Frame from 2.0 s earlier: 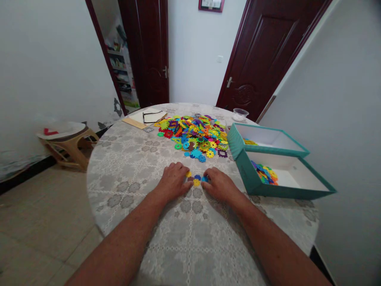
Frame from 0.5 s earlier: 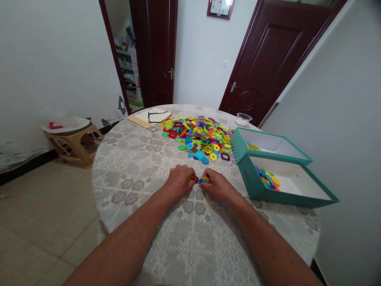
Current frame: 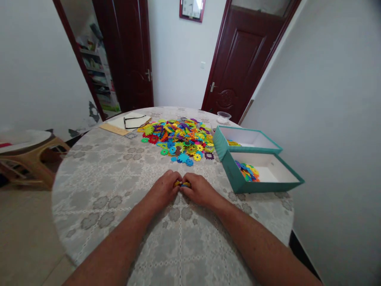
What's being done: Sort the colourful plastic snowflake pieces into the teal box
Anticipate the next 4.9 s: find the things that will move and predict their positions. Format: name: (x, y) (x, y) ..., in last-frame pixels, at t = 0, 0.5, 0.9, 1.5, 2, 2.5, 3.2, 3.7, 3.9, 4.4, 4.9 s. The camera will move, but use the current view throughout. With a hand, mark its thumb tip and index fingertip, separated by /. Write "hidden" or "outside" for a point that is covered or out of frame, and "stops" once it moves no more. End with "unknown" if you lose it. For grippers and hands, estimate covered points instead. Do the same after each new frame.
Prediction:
small bunch of yellow and blue plastic pieces: (182, 184) (188, 178) (211, 163) hidden hidden hidden hidden hidden hidden hidden hidden
large light blue gear piece: (183, 158) (183, 158) (183, 158) (183, 158) (183, 158) (183, 158) (183, 158) (186, 167) (188, 171) (191, 180) (193, 183)
lime green square gear piece: hidden hidden hidden hidden hidden hidden hidden (182, 155) (182, 159) (183, 168) (184, 176)
left hand: (177, 186)/(181, 183) (183, 181)/(183, 178) (183, 183)/(184, 182) (181, 182)/(183, 183) (174, 176)/(177, 170) (174, 163)/(171, 150) (185, 151)/(177, 141) (187, 159)/(182, 150) (188, 163)/(182, 155) (187, 170)/(183, 165) (186, 179)/(186, 169)
right hand: (182, 188)/(184, 187) (184, 181)/(185, 180) (209, 164)/(206, 162) (245, 155)/(240, 150) (192, 178)/(192, 170) (193, 179)/(188, 172) (193, 179)/(189, 172) (194, 179)/(189, 172) (197, 177)/(193, 176) (195, 177)/(192, 173) (195, 177)/(192, 171)

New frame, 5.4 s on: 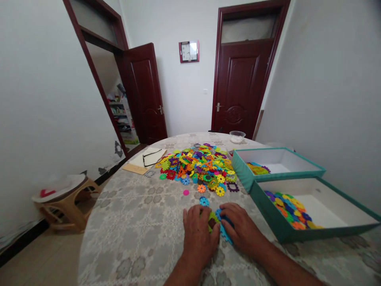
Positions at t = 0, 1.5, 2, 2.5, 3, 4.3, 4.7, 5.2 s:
large light blue gear piece: (225, 230) (235, 224) (233, 216) (236, 206) (231, 228) (225, 225) (240, 200) hidden
lime green square gear piece: (213, 222) (206, 218) (203, 219) (204, 209) (211, 218) (219, 217) (236, 191) hidden
left hand: (215, 225)/(213, 212) (202, 208)/(205, 204) (206, 229)/(206, 210) (214, 216)/(206, 197) (220, 222)/(217, 209) (224, 234)/(224, 224) (213, 218)/(211, 216) (206, 256)/(203, 213)
right hand: (225, 220)/(220, 217) (231, 230)/(230, 218) (230, 207)/(231, 212) (234, 205)/(231, 207) (228, 222)/(221, 218) (222, 220)/(218, 209) (236, 192)/(235, 190) (255, 161)/(255, 155)

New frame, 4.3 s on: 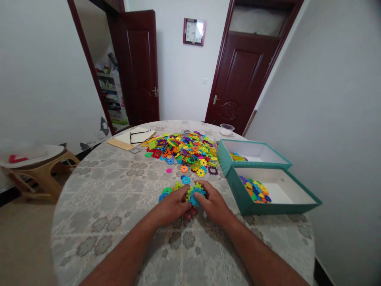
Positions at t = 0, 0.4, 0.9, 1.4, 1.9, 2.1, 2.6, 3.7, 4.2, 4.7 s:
large light blue gear piece: (197, 195) (214, 175) hidden hidden hidden hidden hidden hidden hidden hidden
lime green square gear piece: (193, 191) (212, 171) hidden hidden hidden hidden hidden hidden hidden hidden
left hand: (195, 205)/(197, 197) (188, 191)/(187, 191) (177, 222)/(180, 189) (169, 226)/(180, 191) (180, 201)/(183, 188) (185, 201)/(190, 189) (185, 198)/(191, 187) (185, 189)/(189, 177) (180, 181)/(186, 172) (186, 185)/(192, 180)
right hand: (196, 194)/(194, 185) (212, 170)/(212, 170) (235, 149)/(237, 144) (177, 231)/(173, 208) (194, 204)/(190, 202) (201, 197)/(198, 192) (194, 204)/(191, 188) (206, 181)/(203, 177) (225, 136)/(223, 132) (195, 181)/(190, 178)

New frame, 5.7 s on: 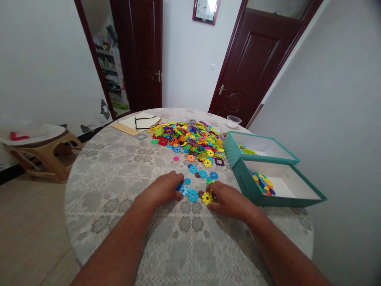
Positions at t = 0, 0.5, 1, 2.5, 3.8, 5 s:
bunch of blue snowflake pieces: (182, 188) (192, 179) (195, 181) (202, 185) (209, 190) (213, 190)
left hand: (180, 197)/(183, 185) (190, 182)/(195, 176) (193, 182)/(195, 181) (198, 184)/(197, 185) (193, 197)/(196, 191) (198, 198)/(199, 195)
right hand: (211, 204)/(208, 195) (216, 178)/(212, 176) (207, 185)/(204, 187) (207, 185)/(206, 181) (208, 194)/(204, 192) (210, 197)/(209, 195)

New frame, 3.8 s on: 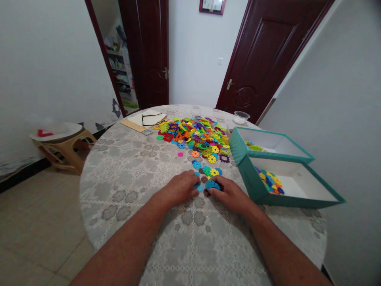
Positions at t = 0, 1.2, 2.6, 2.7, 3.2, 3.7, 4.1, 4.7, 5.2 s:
green snowflake piece: hidden hidden (192, 180) (192, 181) (193, 183) (194, 182) (200, 186) (261, 161) hidden
left hand: (195, 192)/(199, 186) (200, 193)/(201, 190) (192, 184)/(192, 177) (193, 187)/(193, 179) (192, 187)/(196, 181) (191, 187)/(195, 183) (198, 190)/(199, 188) (196, 178)/(202, 173) (200, 185)/(202, 171)
right hand: (210, 190)/(207, 187) (213, 192)/(211, 191) (208, 191)/(210, 190) (208, 191)/(209, 192) (209, 194)/(209, 193) (206, 193)/(205, 194) (205, 190)/(200, 185) (259, 162)/(260, 163) (216, 178)/(215, 164)

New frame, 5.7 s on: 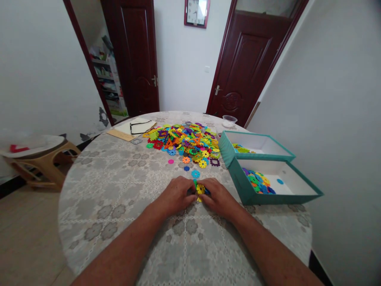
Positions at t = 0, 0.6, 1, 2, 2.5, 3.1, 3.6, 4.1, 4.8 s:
bunch of yellow, green and blue snowflake pieces: (199, 188) (198, 185) (199, 185) (201, 191) (201, 193) (196, 190) (196, 190) (201, 188) (245, 166)
left hand: (195, 198)/(194, 194) (191, 185)/(194, 181) (193, 187)/(196, 188) (194, 189)/(197, 188) (191, 189)/(197, 186) (186, 182)/(190, 181) (187, 183)/(190, 182) (193, 188)/(196, 185) (193, 193)/(192, 185)
right hand: (201, 195)/(196, 184) (203, 190)/(198, 185) (203, 186)/(201, 186) (211, 196)/(210, 191) (216, 200)/(213, 195) (201, 202)/(196, 195) (202, 202)/(198, 193) (201, 190)/(198, 178) (241, 168)/(241, 163)

